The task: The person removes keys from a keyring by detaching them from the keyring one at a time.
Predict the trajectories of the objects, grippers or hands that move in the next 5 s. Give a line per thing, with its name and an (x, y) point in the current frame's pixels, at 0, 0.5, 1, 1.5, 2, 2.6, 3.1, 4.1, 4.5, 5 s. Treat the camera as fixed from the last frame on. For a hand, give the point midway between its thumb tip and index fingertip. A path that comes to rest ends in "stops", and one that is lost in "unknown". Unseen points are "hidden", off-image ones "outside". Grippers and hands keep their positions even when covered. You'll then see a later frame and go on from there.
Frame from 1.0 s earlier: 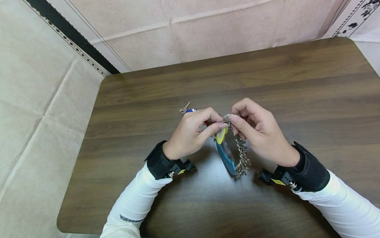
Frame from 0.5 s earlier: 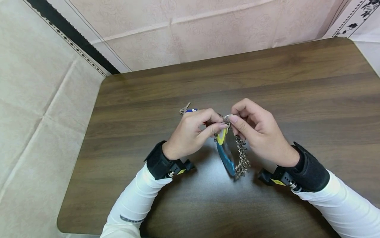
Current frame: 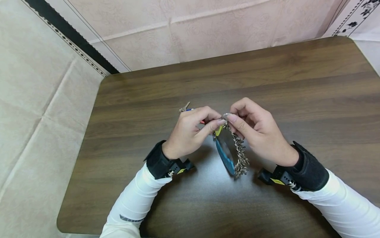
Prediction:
key with yellow tag: (218, 131) (219, 128) (219, 128) (219, 132) (219, 134) (220, 131) (226, 132) (219, 129) (215, 125) (209, 118)
left hand: (221, 123) (220, 121) (221, 122) (222, 125) (222, 127) (222, 125) (223, 129) (218, 119) (214, 113) (206, 106)
right hand: (228, 118) (228, 118) (228, 118) (228, 119) (228, 119) (229, 118) (229, 118) (229, 118) (230, 117) (235, 113)

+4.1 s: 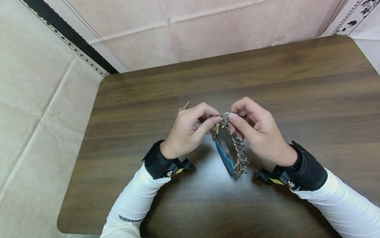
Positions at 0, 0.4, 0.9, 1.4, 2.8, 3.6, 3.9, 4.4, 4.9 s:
large key organizer ring with blue handle: (230, 147) (230, 145) (232, 142) (236, 142) (243, 138) (242, 138) (235, 140) (230, 139) (228, 130)
key with yellow tag: (217, 129) (214, 125) (207, 118) (204, 113) (204, 125) (204, 128) stops
left hand: (218, 119) (213, 113) (206, 106) (201, 104) (196, 129) (184, 109) (189, 104) (223, 129) (221, 133)
right hand: (229, 117) (230, 117) (234, 113) (232, 118) (238, 115) (238, 116) (238, 116) (239, 112) (242, 111)

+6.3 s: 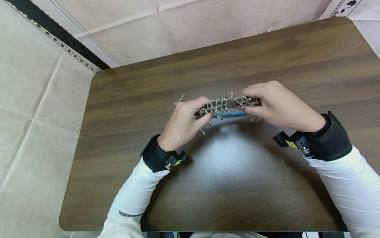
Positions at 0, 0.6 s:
right hand: (239, 107) (248, 97)

